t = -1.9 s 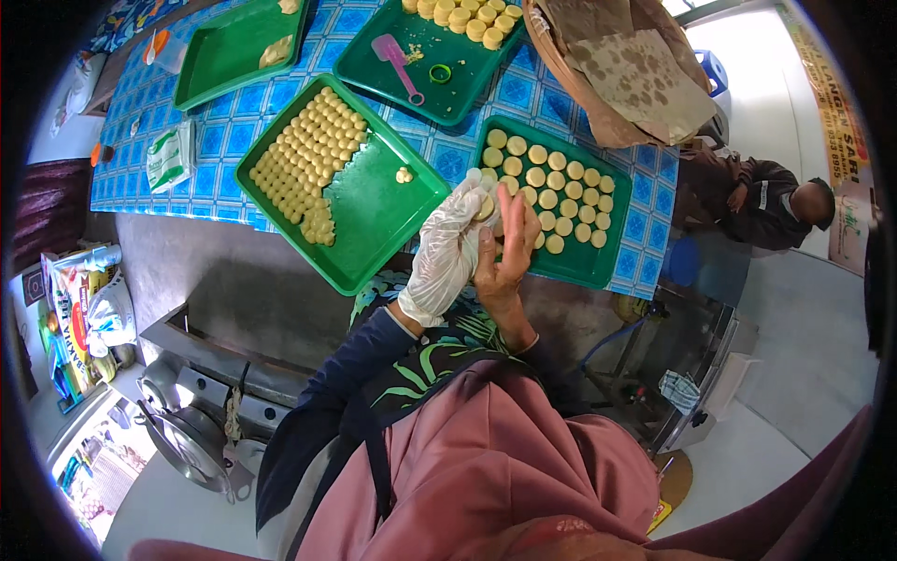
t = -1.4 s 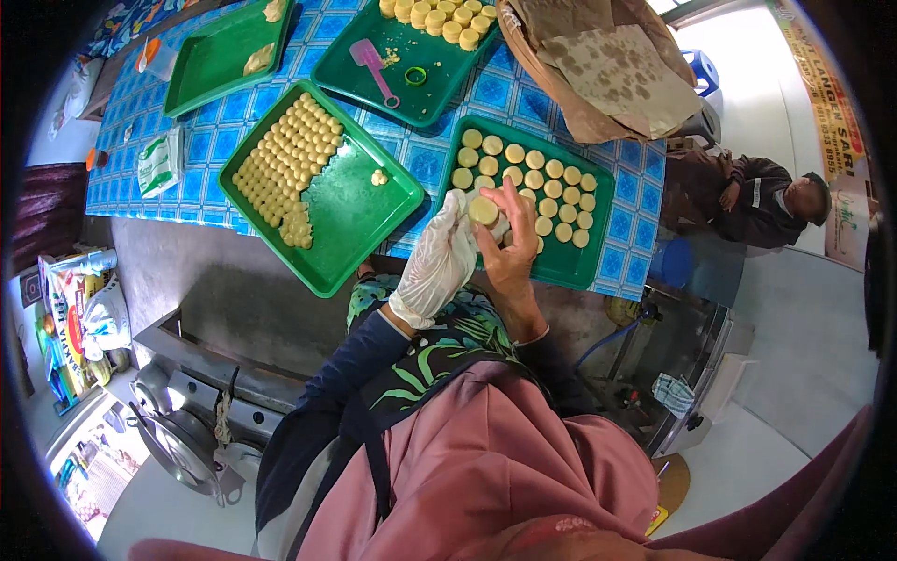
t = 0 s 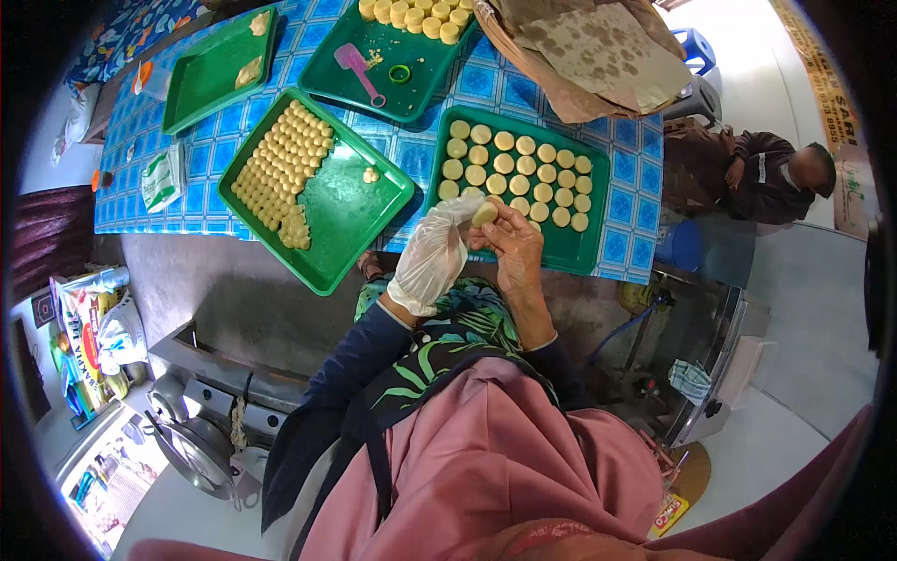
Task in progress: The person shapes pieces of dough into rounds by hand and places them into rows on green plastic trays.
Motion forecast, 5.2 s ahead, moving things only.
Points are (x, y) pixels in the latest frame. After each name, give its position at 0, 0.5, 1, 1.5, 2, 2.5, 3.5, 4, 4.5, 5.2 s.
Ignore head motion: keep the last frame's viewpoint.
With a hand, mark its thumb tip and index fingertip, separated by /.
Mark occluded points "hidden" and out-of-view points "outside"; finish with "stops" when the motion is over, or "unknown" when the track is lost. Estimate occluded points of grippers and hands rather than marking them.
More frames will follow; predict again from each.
pale yellow dough round: (484, 215) (501, 216) (575, 237) (558, 234) (530, 230) stops
left hand: (466, 205)/(476, 194) (476, 220)/(484, 210) (336, 173)/(360, 154) (244, 211)/(255, 200) (229, 246)/(245, 228) (208, 258)/(219, 240) (370, 235)/(354, 200) (329, 258)/(320, 238) (368, 214)/(343, 184) (369, 216)/(351, 186)
right hand: (484, 220)/(486, 199) (494, 223)/(491, 207) (569, 237)/(572, 230) (555, 235)/(558, 232) (570, 233)/(575, 227) (344, 204)/(333, 197) (373, 204)/(352, 168) (335, 163)/(298, 157) (339, 144)/(304, 138) (387, 184)/(360, 177)

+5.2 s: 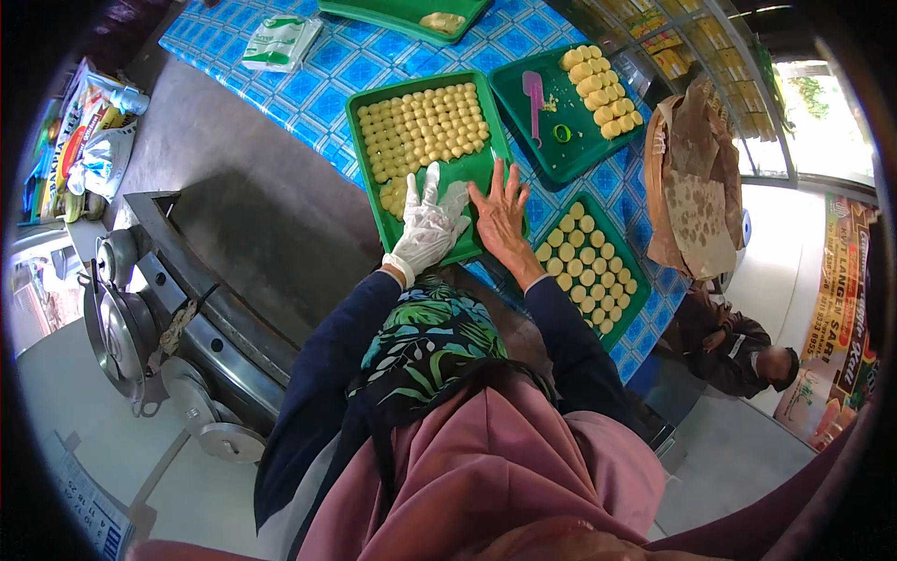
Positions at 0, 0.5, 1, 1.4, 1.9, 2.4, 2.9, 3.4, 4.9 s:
yellow filling disc: hidden hidden (610, 128) (610, 128) (610, 128) (606, 122) (602, 116) (457, 187) (466, 189)
left hand: (463, 225)/(464, 190) (420, 227)/(433, 204) (422, 232)/(441, 210) (463, 229)/(463, 192) (472, 221)/(474, 179) (462, 228)/(471, 191) (463, 202)/(468, 175) (455, 201)/(445, 202) (453, 196)/(459, 195)
right hand: (489, 208)/(471, 186) (483, 205)/(463, 182) (476, 209)/(456, 186) (480, 224)/(468, 203) (549, 153)/(543, 138) (590, 95)/(612, 92) (604, 98)/(623, 98) (460, 192)/(462, 167) (465, 191)/(466, 186)

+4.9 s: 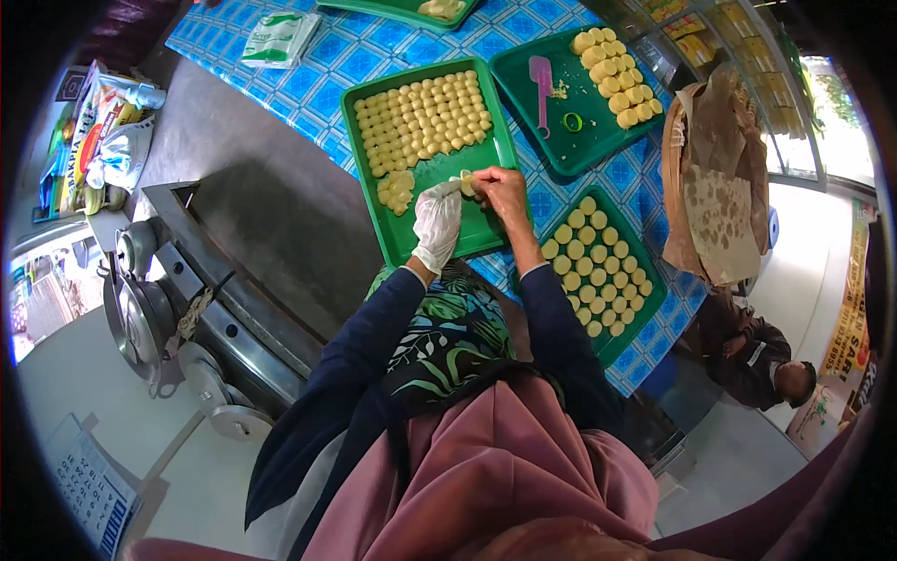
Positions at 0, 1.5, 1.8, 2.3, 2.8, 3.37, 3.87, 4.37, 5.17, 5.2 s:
thin dough wrapper: (467, 184) (476, 195) hidden hidden hidden (461, 167) (487, 210) (486, 225) stops
yellow filling disc: (467, 182) (474, 197) hidden hidden hidden (455, 162) hidden hidden hidden hidden
left hand: (456, 189)/(462, 188) (474, 197)/(482, 189) (459, 199)/(475, 186) (427, 191)/(441, 179) (449, 175)/(464, 160) (452, 159)/(467, 140) (475, 206)/(491, 194) (480, 219)/(492, 196) (478, 213)/(495, 213) (478, 214)/(494, 216)
right hand: (469, 184)/(471, 179) (495, 216)/(490, 190) (395, 139)/(397, 91) (280, 96)/(271, 76) (317, 102)/(313, 79) (486, 164)/(483, 157) (491, 202)/(489, 200) (498, 226)/(493, 208) (516, 217)/(493, 193) (520, 215)/(488, 192)

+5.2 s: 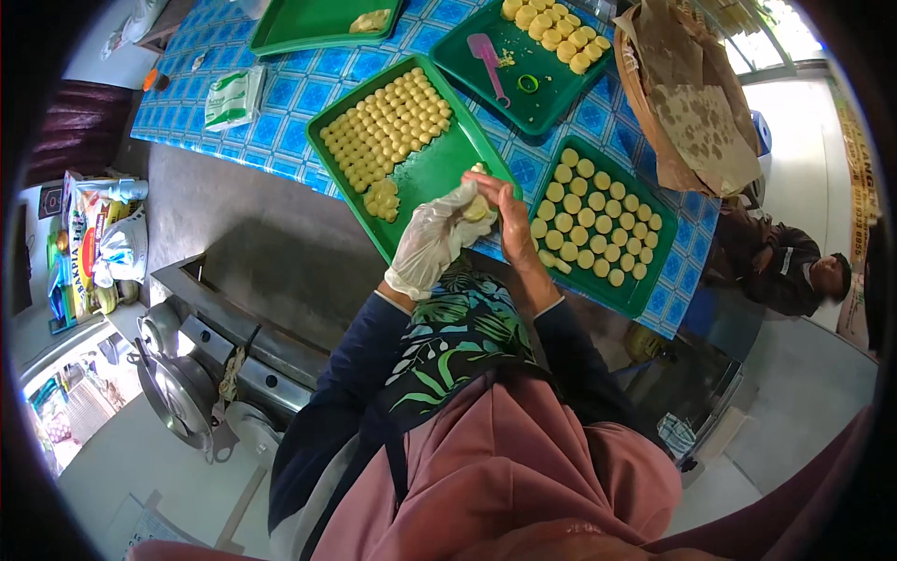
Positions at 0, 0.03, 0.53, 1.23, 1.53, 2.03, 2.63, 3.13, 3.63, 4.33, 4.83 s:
thin dough wrapper: (475, 209) (475, 211) (484, 209) (495, 205) (475, 205) (472, 197) (471, 194) (476, 184) (480, 189) (487, 199) (559, 238)
left hand: (463, 194)/(480, 191) (463, 195)/(480, 193) (469, 202)/(481, 192) (478, 205)/(490, 196) (472, 208)/(480, 197) (468, 199)/(476, 185) (467, 197)/(474, 181) (453, 172)/(483, 159) (461, 184)/(477, 170) (476, 200)/(480, 183) (538, 220)/(536, 198)
right hand: (501, 188)/(472, 172) (503, 184)/(468, 173) (489, 211)/(488, 195) (493, 216)/(493, 193) (485, 221)/(484, 205) (484, 203)/(484, 189) (492, 206)/(482, 191) (504, 196)/(499, 148) (474, 203)/(506, 168) (481, 217)/(504, 188) (571, 243)/(571, 232)

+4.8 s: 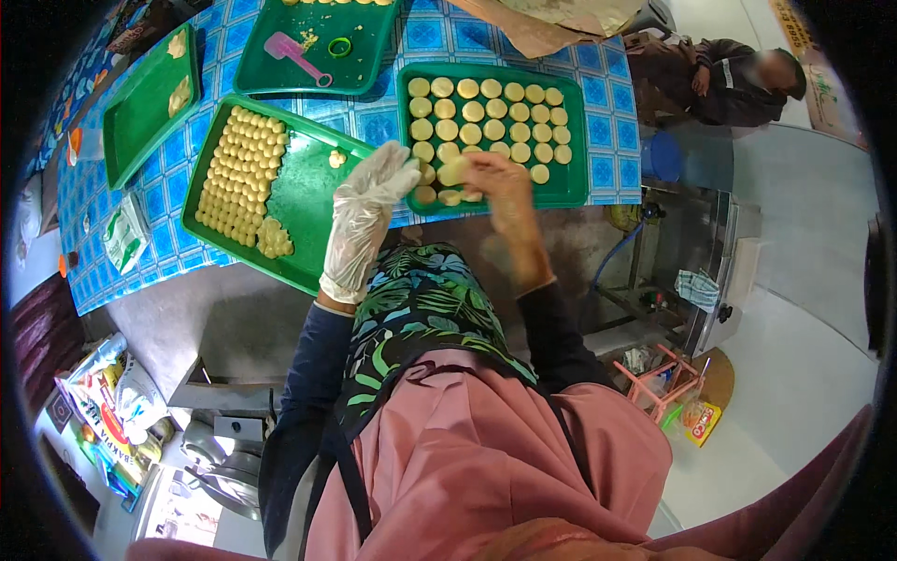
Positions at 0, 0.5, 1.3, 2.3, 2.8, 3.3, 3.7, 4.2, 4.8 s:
lump of soft dough: (273, 238) (273, 238) (273, 238) (278, 238) (281, 242) (286, 234) (290, 228) (291, 240) (290, 236)
small dough scrap: hidden hidden hidden hidden (290, 224) (290, 203) (314, 152) (311, 164) (311, 164)
small dough scrap: hidden hidden hidden hidden hidden hidden hidden (291, 227) (296, 187)
left hand: (402, 176)/(398, 150) (227, 238)/(239, 220) (236, 279)/(244, 261) (303, 254)/(312, 240) (292, 265)/(295, 250) (299, 227)/(291, 217) (292, 239)/(279, 215) (290, 245)/(269, 214) (278, 240)/(260, 222)
right hand: (466, 170)/(463, 158) (505, 184)/(515, 190) (286, 216)/(286, 210) (357, 190)/(353, 191) (301, 216)/(303, 210) (306, 185)/(302, 176) (318, 160)/(311, 152) (298, 228)/(297, 223) (311, 176)/(310, 176)

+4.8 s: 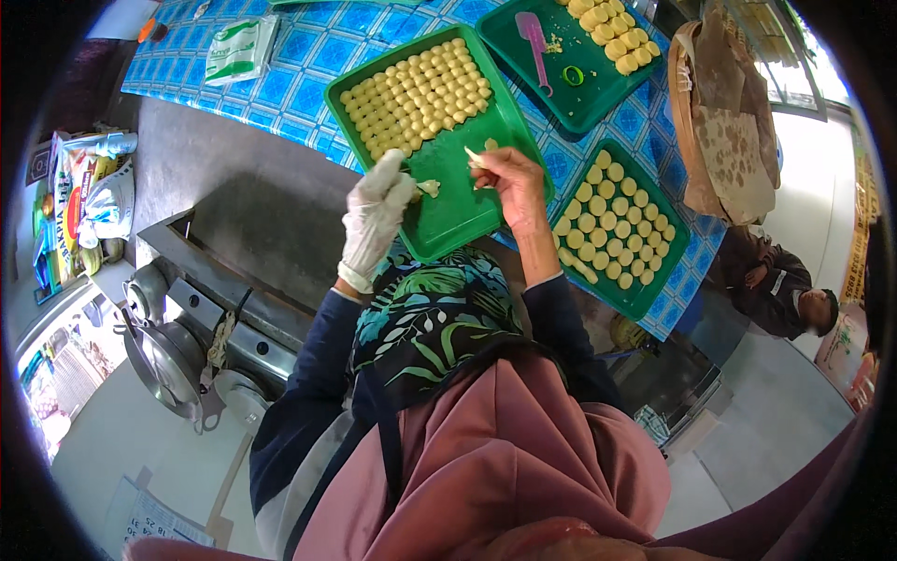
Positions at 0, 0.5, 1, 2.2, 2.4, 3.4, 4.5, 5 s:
lump of soft dough: (422, 188) (400, 184) (400, 184) (400, 184) (400, 184) (400, 184) (403, 184) (426, 193)
small dough scrap: hidden hidden (478, 187) (462, 227) stops
small dough scrap: hidden hidden hidden hidden hidden (430, 177) (440, 219) (440, 219)
small dough ball: hidden hidden hidden hidden (433, 147) (498, 119) stops
left hand: (415, 185)/(406, 155) (374, 194)/(366, 174) (381, 188)/(380, 170) (376, 186)/(377, 172) (362, 192)/(364, 178) (368, 199)/(372, 185) (365, 198)/(368, 185) (418, 211)/(412, 165)
right hand: (486, 158)/(482, 156) (438, 192)/(433, 183) (488, 212)/(482, 220) (452, 155)/(444, 142) (435, 159)/(433, 154) (433, 181)/(433, 177) (417, 180)/(413, 179) (427, 195)/(424, 187)

